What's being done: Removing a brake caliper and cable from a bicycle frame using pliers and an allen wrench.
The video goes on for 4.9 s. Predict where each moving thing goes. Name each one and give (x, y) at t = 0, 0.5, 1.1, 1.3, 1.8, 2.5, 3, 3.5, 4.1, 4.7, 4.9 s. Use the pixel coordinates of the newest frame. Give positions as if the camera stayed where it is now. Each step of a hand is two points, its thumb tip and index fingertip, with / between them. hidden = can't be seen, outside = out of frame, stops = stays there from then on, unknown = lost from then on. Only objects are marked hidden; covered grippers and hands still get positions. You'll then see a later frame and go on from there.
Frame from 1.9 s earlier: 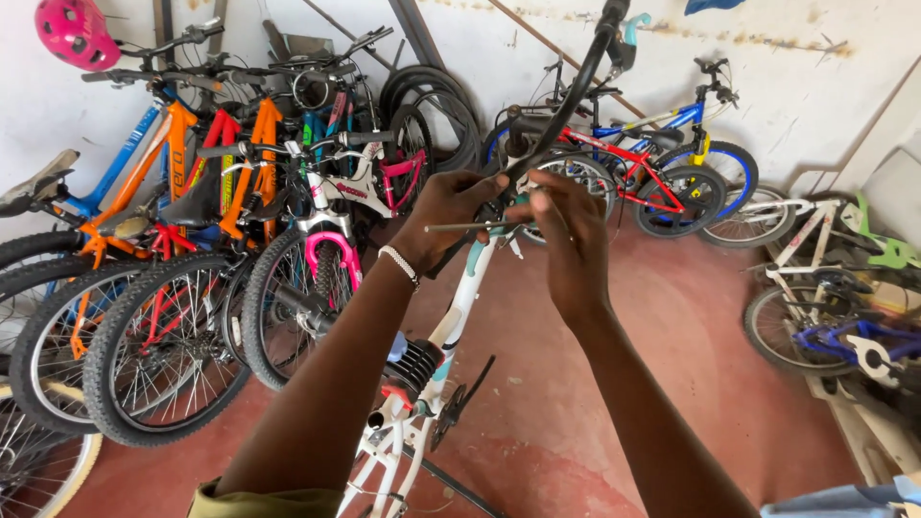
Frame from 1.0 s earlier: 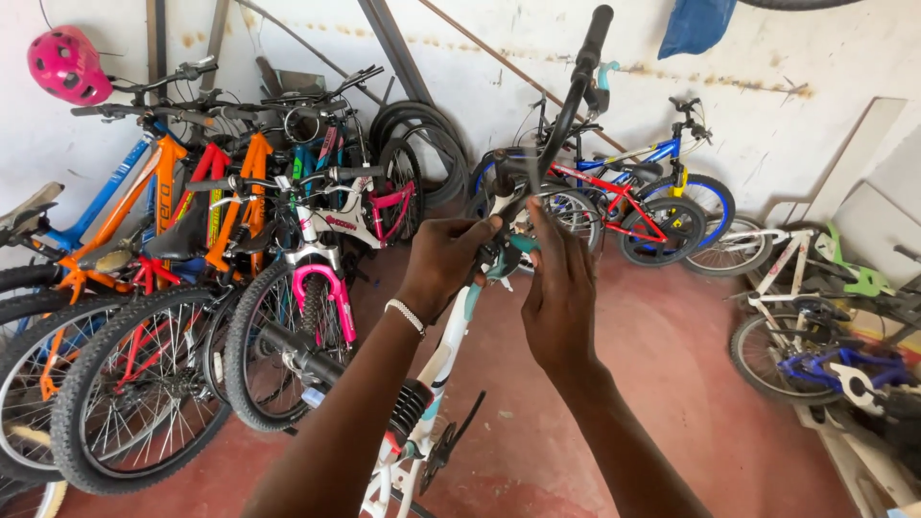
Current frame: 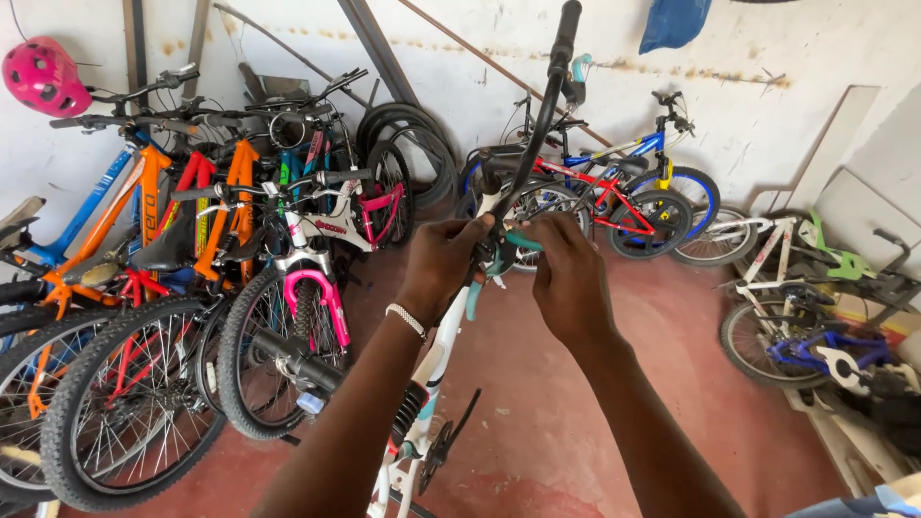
teal T-handle allen wrench: (524, 242) (532, 225) (532, 328) (486, 370) (455, 454) outside outside outside outside outside outside
black bicycle handlebar with teal brake levers: (524, 167) (529, 163) (515, 182) (502, 194) (452, 219) stops
left hand: (485, 223)/(485, 228) (480, 225)/(480, 230) (430, 263)/(419, 239) (398, 299)/(387, 256) (342, 447)/(353, 460) outside outside outside outside outside outside
right hand: (540, 249)/(525, 237) (529, 235)/(532, 193) (535, 311)/(540, 319) (485, 351)/(493, 369) (441, 453)/(449, 454) outside outside outside outside outside outside

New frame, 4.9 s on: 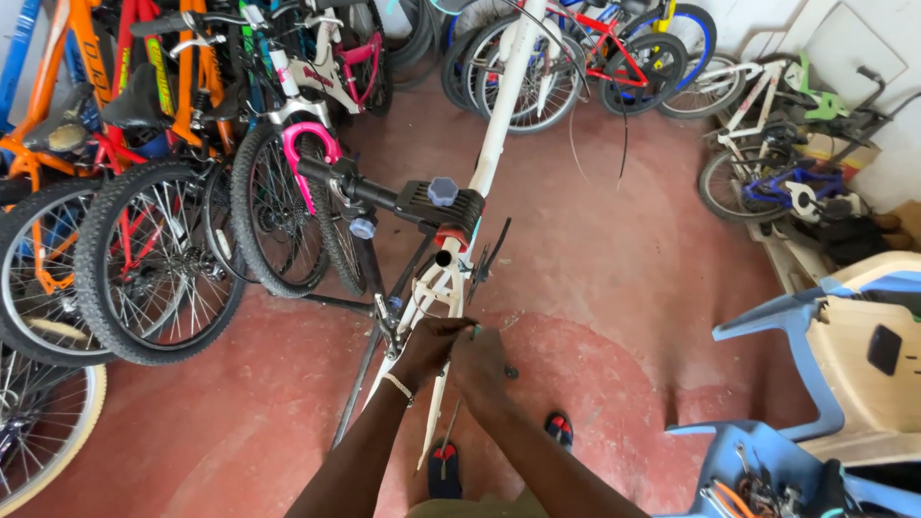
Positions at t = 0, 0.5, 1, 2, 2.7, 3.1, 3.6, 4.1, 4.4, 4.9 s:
teal T-handle allen wrench: (472, 337) (461, 406) (484, 334) (467, 408) (491, 338) (475, 336) (466, 321) (430, 333) (462, 338) (463, 344)
left hand: (474, 330)/(478, 321) (468, 320)/(476, 330) (487, 314)/(463, 344) (471, 312)/(474, 318) (480, 316)/(480, 325) (483, 310)/(467, 335) (473, 320)/(472, 327) (488, 372)/(490, 367) (465, 316)/(476, 315) (462, 316)/(472, 317)
right hand: (468, 330)/(472, 343) (460, 329)/(469, 335) (474, 334)/(475, 329) (464, 347)/(474, 343) (470, 336)/(486, 324) (471, 328)/(479, 313) (466, 342)/(459, 285) (441, 317)/(450, 323) (456, 327)/(455, 348) (460, 332)/(450, 338)

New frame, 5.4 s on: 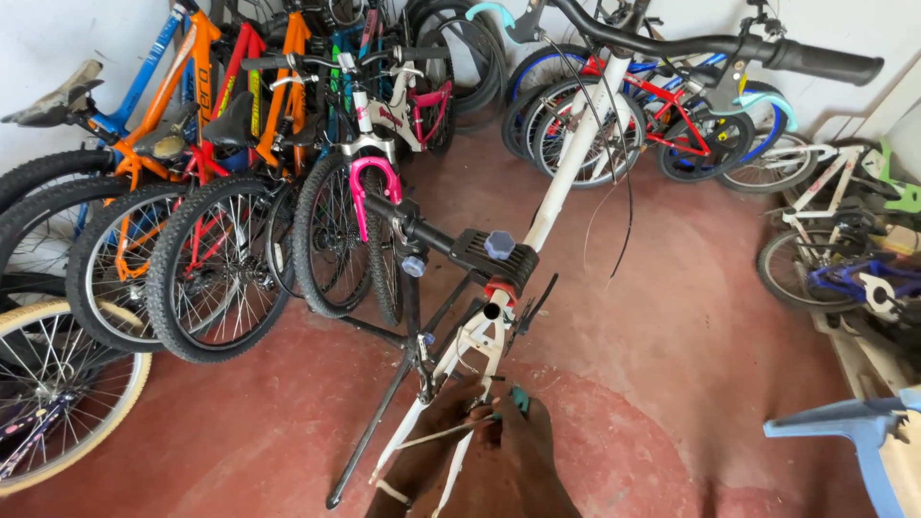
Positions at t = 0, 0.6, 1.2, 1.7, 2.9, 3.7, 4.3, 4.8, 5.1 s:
teal T-handle allen wrench: (504, 407) (515, 409) (524, 407) (552, 398) (665, 346) (790, 225) outside outside outside
black bicycle handlebar with teal brake levers: (633, 43) (633, 43) (633, 43) (633, 43) (633, 43) (633, 43) (700, 23) (721, 5) outside
left hand: (484, 408)/(494, 392) (473, 423)/(467, 446) (495, 397)/(527, 384) (519, 387)/(520, 396) (618, 386)/(598, 400) (703, 207)/(703, 222) (761, 119)/(755, 119) (678, 113)/(679, 119) (682, 63)/(668, 66)
right hand: (496, 396)/(483, 410) (509, 408)/(510, 415) (541, 430)/(531, 411) (561, 412)/(547, 380) (657, 325)/(634, 352) (781, 208)/(767, 234) outside outside outside

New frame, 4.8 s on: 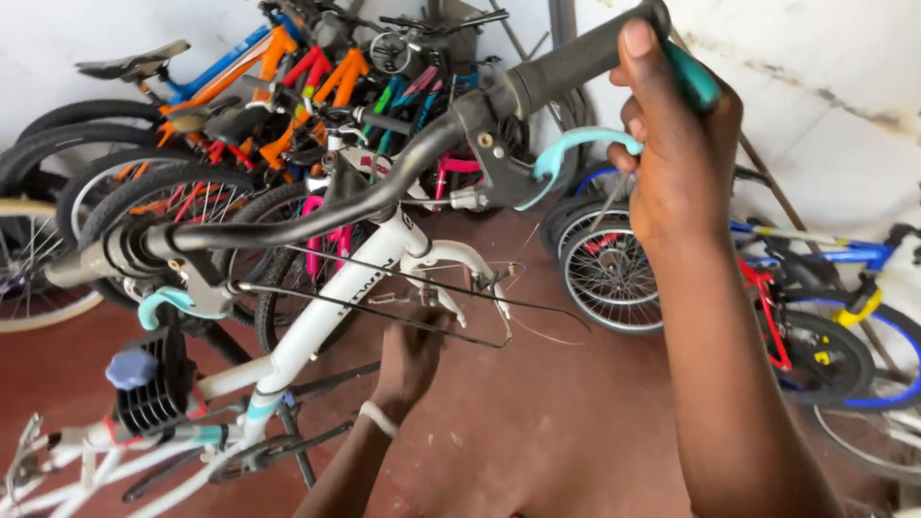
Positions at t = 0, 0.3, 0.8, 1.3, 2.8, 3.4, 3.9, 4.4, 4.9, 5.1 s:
teal T-handle allen wrench: (688, 78) (688, 66) (535, 277) (534, 272) (515, 274) (529, 262) (536, 265) (519, 266) (531, 301) (549, 296)
left hand: (445, 323)/(448, 330) (517, 258)/(514, 252) (511, 237)/(513, 240) (507, 236)/(509, 242) (496, 232)/(503, 250) (503, 233)/(513, 235) (508, 232)/(514, 238) (507, 232)/(513, 232) (511, 247)/(511, 242) (511, 245)/(512, 240)
right hand: (637, 37)/(620, 79) (645, 45)/(638, 73) (544, 254)/(513, 270) (547, 254)/(514, 263) (503, 263)/(510, 295) (528, 277)/(532, 255) (510, 260)/(540, 262) (527, 275)/(510, 257) (526, 284)/(522, 267) (534, 248)/(537, 269)

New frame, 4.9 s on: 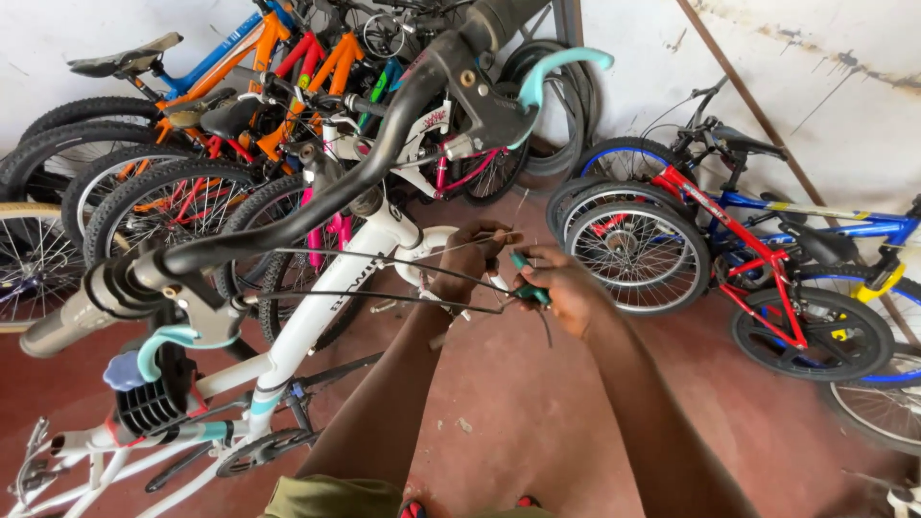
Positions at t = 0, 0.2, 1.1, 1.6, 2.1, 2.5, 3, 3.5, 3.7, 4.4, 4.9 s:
teal T-handle allen wrench: (528, 288) (546, 282) (532, 252) (532, 256) (599, 245) (529, 259) (520, 274) (511, 314) (501, 331) outside outside
left hand: (506, 232)/(507, 227) (507, 230)/(507, 225) (496, 234)/(506, 227) (497, 234)/(507, 220) (502, 237)/(508, 232) (500, 240)/(504, 238) (489, 250)/(494, 248) (433, 288)/(451, 286) (394, 315)/(420, 321) outside outside
right hand: (522, 271)/(519, 253) (530, 232)/(534, 254) (507, 236)/(508, 243) (511, 240)/(512, 248) (589, 209)/(582, 218) (501, 246)/(511, 264) (502, 265)/(506, 273) (479, 300)/(494, 307) (469, 316)/(485, 327) (430, 462)/(414, 496) outside

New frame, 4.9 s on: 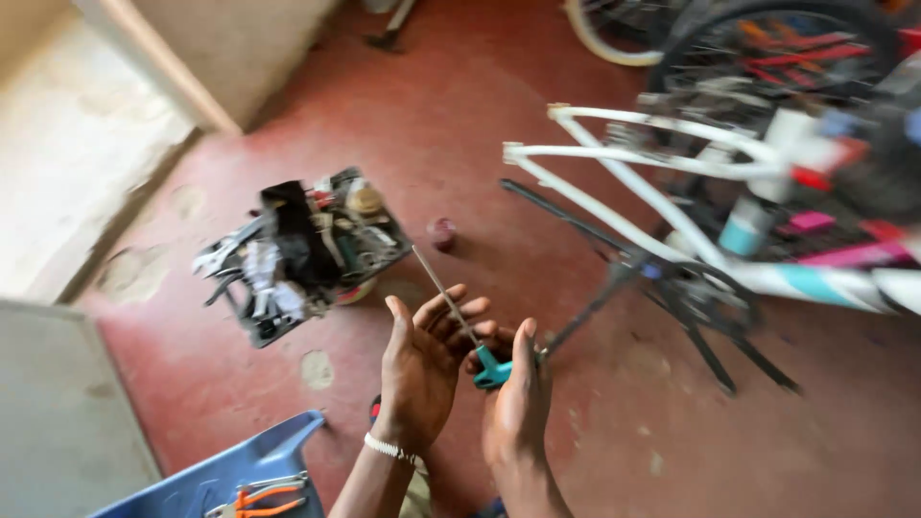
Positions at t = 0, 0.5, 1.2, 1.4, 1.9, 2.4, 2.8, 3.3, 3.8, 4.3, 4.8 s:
teal T-handle allen wrench: (486, 363) (330, 300) (268, 275) (242, 279) (287, 276) (349, 273) (417, 270) (630, 339) (664, 244) (659, 224) (657, 220)
metal cable-cutting pliers: hidden (305, 224) (315, 229) (311, 225) (291, 211) (315, 205) (457, 225) (751, 335) (741, 216) (755, 197) (771, 186)
black cloth: (298, 237) (298, 237) (262, 228) (271, 227) (236, 268) (238, 271) (238, 271) (238, 271) (238, 271) hidden hidden
left hand: (390, 300)/(462, 293) (328, 267)/(334, 262) (269, 252)/(228, 247) (271, 258)/(236, 242) (232, 260)/(207, 289) (259, 219)/(273, 216) (427, 258)/(439, 259) (641, 232)/(653, 254) (713, 169)/(697, 179) (721, 176)/(689, 164) (717, 180)/(689, 164)
right hand: (533, 325)/(491, 339) (343, 280)/(332, 290) (328, 254)/(333, 242) (323, 251)/(329, 243) (309, 223)/(319, 227) (321, 226)/(319, 206) (439, 218)/(430, 226) (682, 319)/(667, 356) (692, 256)/(700, 251) (706, 242)/(706, 249) (714, 211)/(703, 249)

